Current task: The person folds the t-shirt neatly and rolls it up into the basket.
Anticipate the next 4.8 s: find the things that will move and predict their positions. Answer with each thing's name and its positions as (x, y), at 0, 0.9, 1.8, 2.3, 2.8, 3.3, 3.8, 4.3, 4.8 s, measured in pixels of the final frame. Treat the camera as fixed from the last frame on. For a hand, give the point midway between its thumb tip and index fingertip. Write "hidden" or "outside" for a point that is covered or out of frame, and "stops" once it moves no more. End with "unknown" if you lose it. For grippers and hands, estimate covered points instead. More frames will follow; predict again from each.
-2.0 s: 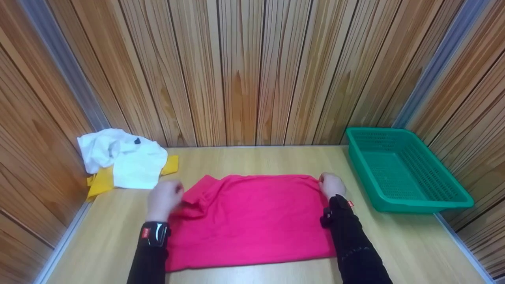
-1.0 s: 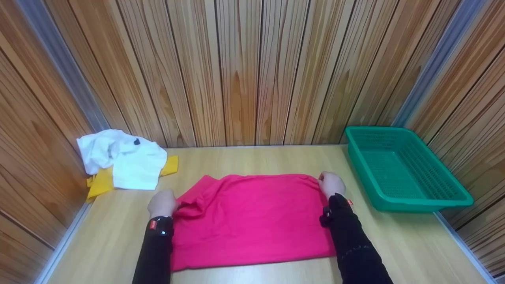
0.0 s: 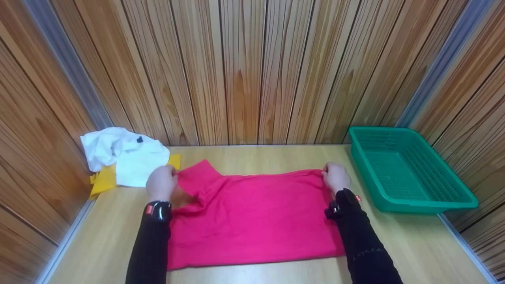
red t-shirt: (253, 219) (255, 216) (255, 217) (254, 217) (254, 219) (253, 224) (253, 228) stops
left hand: (179, 177) (189, 149) (190, 149) (189, 165) (186, 179) (173, 192) (170, 208) (173, 225) (175, 242)
right hand: (328, 174) (331, 165) (332, 167) (333, 176) (335, 184) (341, 191) (342, 203) (344, 211) (342, 215)

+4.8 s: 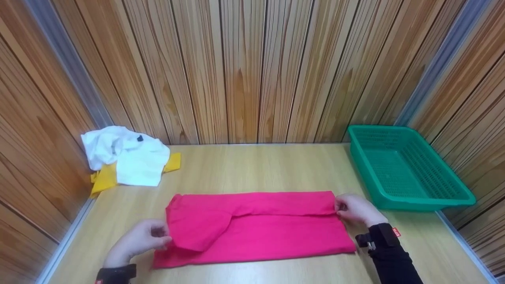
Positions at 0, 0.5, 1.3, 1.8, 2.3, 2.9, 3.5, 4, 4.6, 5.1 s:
red t-shirt: (253, 226) (253, 227) (254, 227) (254, 227) (253, 226) (254, 213) (253, 203) stops
left hand: (177, 240) (179, 251) (180, 251) (195, 233) (197, 237) (200, 220) (201, 208) (207, 206) (216, 220) (211, 211)
right hand: (342, 212) (342, 213) (340, 214) (325, 211) (325, 218) (322, 206) (320, 197) stops

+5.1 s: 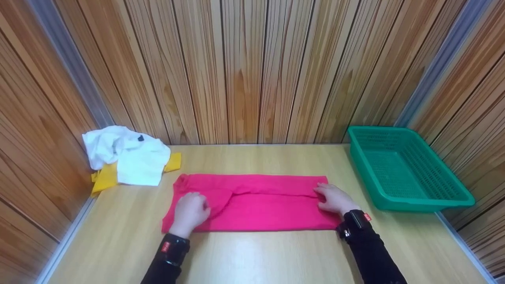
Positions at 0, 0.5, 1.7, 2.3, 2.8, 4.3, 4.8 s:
left hand: (211, 211) (211, 211) (221, 223) (218, 223) (224, 226) (215, 215) (216, 203)
right hand: (321, 197) (321, 197) (320, 197) (320, 197) (321, 197) (308, 204) (309, 204)

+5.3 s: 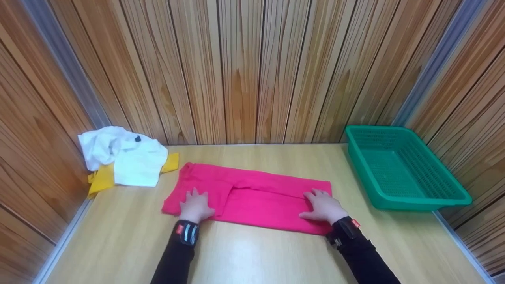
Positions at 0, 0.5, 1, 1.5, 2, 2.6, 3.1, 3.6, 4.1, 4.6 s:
left hand: (214, 203) (237, 218) (239, 214) (235, 198) (250, 208) (272, 225) (264, 214) (253, 201) stops
right hand: (307, 205) (297, 197) (297, 198) (297, 203) (291, 193) (288, 189) (289, 190) (289, 197) (284, 206) (281, 203)

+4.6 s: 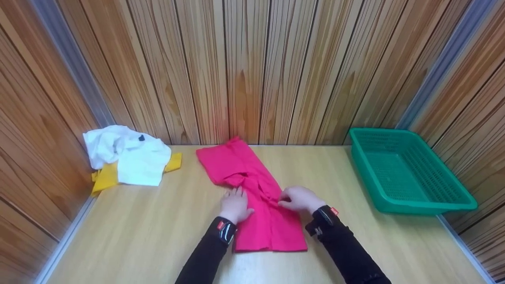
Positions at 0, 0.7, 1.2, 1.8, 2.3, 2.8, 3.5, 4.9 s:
left hand: (253, 200) (263, 228) (264, 228) (263, 218) (262, 211) (261, 207) (255, 215) (237, 232)
right hand: (284, 205) (276, 189) (277, 192) (283, 202) (281, 200) (278, 193) (285, 198) (295, 240)

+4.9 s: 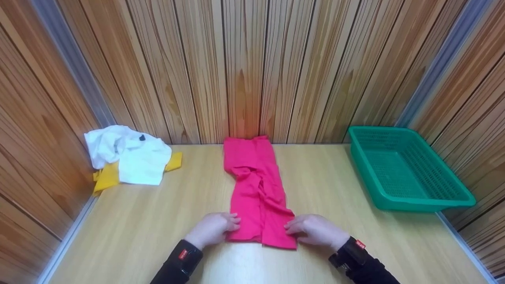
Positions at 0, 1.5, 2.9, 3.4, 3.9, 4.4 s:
red t-shirt: (258, 191) (256, 193) (254, 183) (254, 182) (254, 180) (254, 178)
left hand: (238, 230) (236, 235) (235, 211) (235, 192) (233, 187) (231, 181)
right hand: (295, 237) (295, 232) (296, 208) (289, 194) (286, 188) (287, 183)

